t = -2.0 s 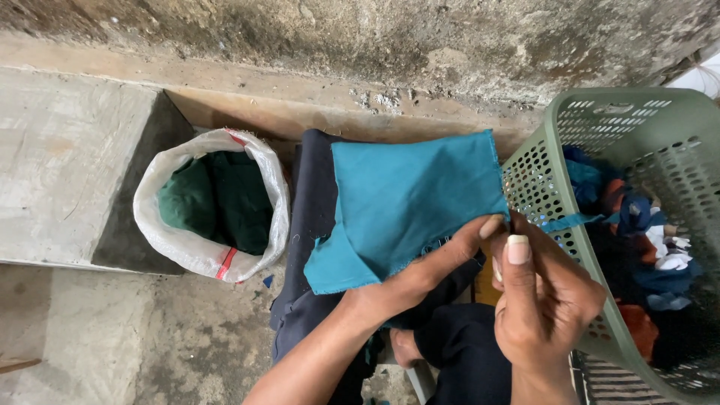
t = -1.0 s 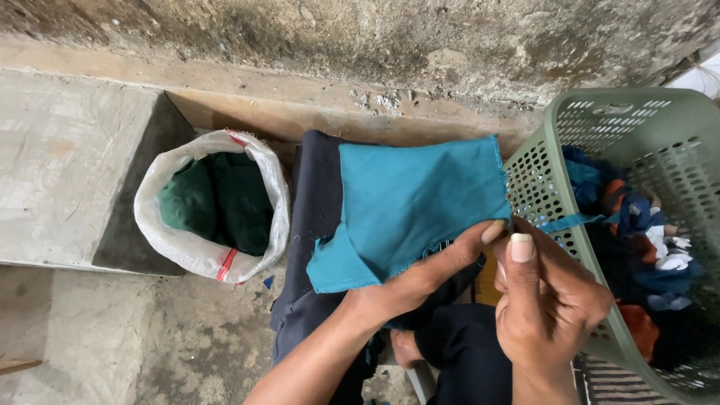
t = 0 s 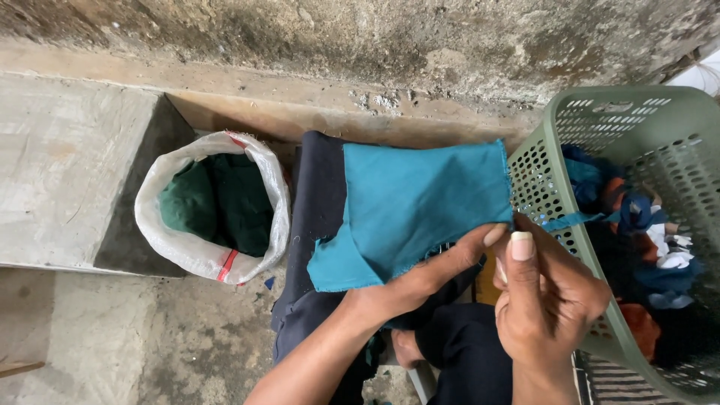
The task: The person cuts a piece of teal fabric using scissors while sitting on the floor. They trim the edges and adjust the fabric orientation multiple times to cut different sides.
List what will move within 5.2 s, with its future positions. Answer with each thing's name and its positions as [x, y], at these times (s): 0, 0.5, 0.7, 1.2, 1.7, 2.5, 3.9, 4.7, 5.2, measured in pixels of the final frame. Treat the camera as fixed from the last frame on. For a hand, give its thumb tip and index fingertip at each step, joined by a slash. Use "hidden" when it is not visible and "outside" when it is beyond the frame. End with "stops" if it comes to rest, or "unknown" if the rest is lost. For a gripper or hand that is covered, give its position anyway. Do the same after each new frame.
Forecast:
teal fabric piece: [416, 208] [418, 209] [419, 209] [420, 209] [422, 210] [425, 208] [442, 208] stops
small thread snip scissors: [513, 231] [514, 231] [515, 232] [517, 234] [519, 234] [522, 233] [530, 247] [532, 247] [531, 241]
left hand: [435, 223]/[491, 224] [492, 244]/[502, 220] [492, 243]/[502, 223] [496, 240]/[503, 227] [457, 236]/[498, 232] [493, 250]/[507, 232] [502, 245]/[505, 237] [505, 250]/[512, 255] [505, 231]/[501, 207]
right hand: [520, 238]/[498, 276] [518, 236]/[490, 249] [517, 236]/[490, 255] [521, 240]/[493, 261] [524, 237]/[492, 249] [527, 240]/[503, 276] [538, 239]/[498, 258] [537, 238]/[511, 275] [533, 237]/[532, 298]

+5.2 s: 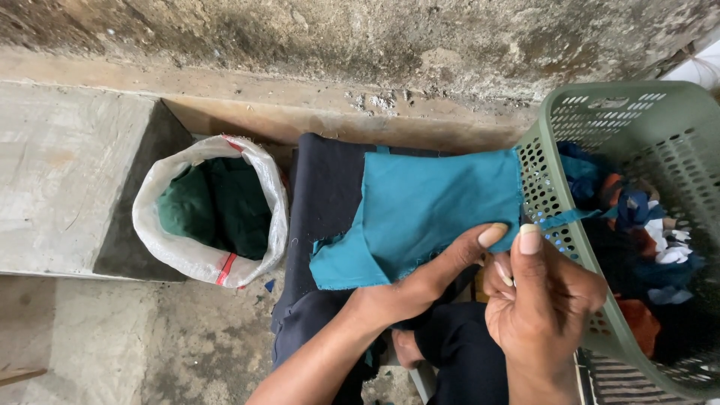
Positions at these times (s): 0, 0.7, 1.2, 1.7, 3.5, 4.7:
small thread snip scissors: [520, 239] [523, 233] [523, 234] [528, 235] [543, 240] [592, 229]
left hand: [492, 230]/[488, 205] [493, 231]/[486, 215] [495, 237]/[505, 219] [500, 239]/[509, 223] [487, 242]/[492, 230] [402, 209]/[409, 191]
right hand: [522, 235]/[522, 296] [526, 235]/[519, 295] [525, 235]/[502, 273] [531, 235]/[496, 258] [500, 230]/[506, 233] [515, 205]/[519, 187]

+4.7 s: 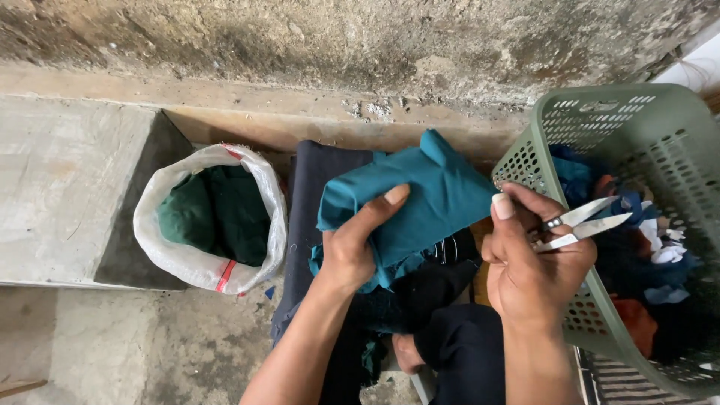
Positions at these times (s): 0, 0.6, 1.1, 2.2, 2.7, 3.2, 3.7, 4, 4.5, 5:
teal fabric piece: [414, 202] [376, 181] [392, 181] [426, 194] [455, 202] [452, 218] [420, 229] [416, 196] [433, 233] [444, 203]
small thread snip scissors: [574, 225] [553, 229] [513, 241] [558, 207] [565, 199] [529, 209] [518, 208] [556, 195] [527, 195] [544, 196]
left hand: [394, 209]/[400, 193] [372, 175]/[371, 149] [437, 196]/[429, 184] [467, 249]/[459, 201] [426, 282]/[394, 211] [425, 261]/[383, 178] [423, 191]/[425, 205] [408, 180]/[416, 172] [376, 242]/[438, 220] [412, 222]/[388, 243]
right hand: [501, 203]/[505, 186] [486, 221]/[481, 202] [448, 237]/[450, 220] [509, 203]/[525, 221] [497, 188]/[506, 188] [456, 206]/[475, 205] [453, 213]/[463, 214] [488, 181]/[490, 173] [467, 205]/[467, 161] [482, 199]/[484, 152]

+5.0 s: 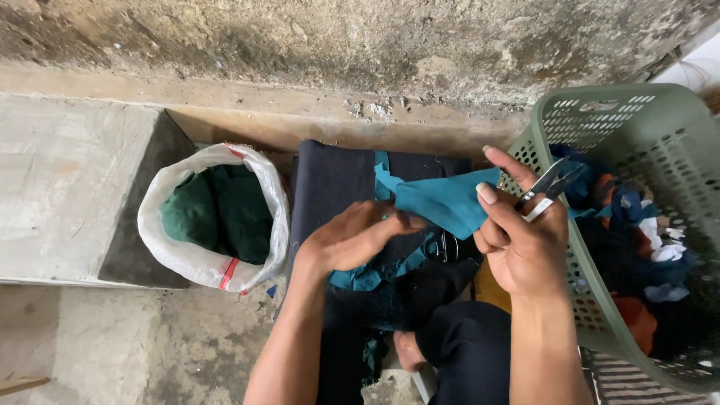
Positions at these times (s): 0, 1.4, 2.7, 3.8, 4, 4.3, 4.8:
teal fabric piece: [448, 199] [415, 184] [423, 198] [426, 218] [417, 214] [413, 213] [416, 218]
small thread snip scissors: [546, 191] [534, 225] [551, 250] [555, 266] [551, 262] [505, 238] [496, 232]
left hand: [417, 217]/[392, 238] [437, 192]/[401, 138] [466, 217]/[462, 199] [467, 224]/[486, 197] [456, 225]/[469, 192] [463, 230]/[472, 199] [463, 229]/[461, 190]
right hand: [485, 194]/[487, 149] [473, 230]/[472, 212] [490, 228]/[498, 225] [480, 237]/[492, 241] [499, 248]/[484, 225] [505, 248]/[514, 226] [500, 240]/[488, 203]

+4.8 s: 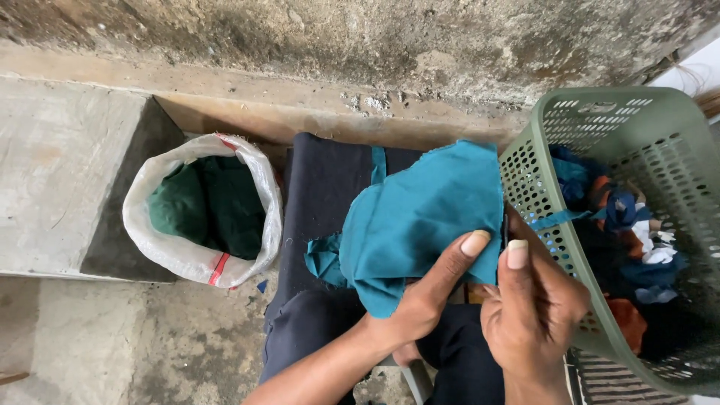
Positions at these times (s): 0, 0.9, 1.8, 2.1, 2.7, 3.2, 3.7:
teal fabric piece: [425, 223] [431, 230] [428, 232] [427, 232] [429, 233] [431, 233] [437, 237]
small thread snip scissors: [509, 239] [513, 243] [511, 240] [512, 240] [513, 237] [519, 238] [526, 239]
left hand: [476, 236]/[473, 194] [482, 239]/[495, 233] [482, 241]/[493, 221] [483, 241]/[494, 221] [485, 242]/[501, 235] [492, 244]/[509, 230] [495, 248]/[508, 225]
right hand: [513, 248]/[500, 208] [518, 251]/[486, 235] [516, 248]/[518, 309] [519, 247]/[518, 307] [519, 245]/[515, 303] [525, 247]/[531, 308] [531, 248]/[527, 309]

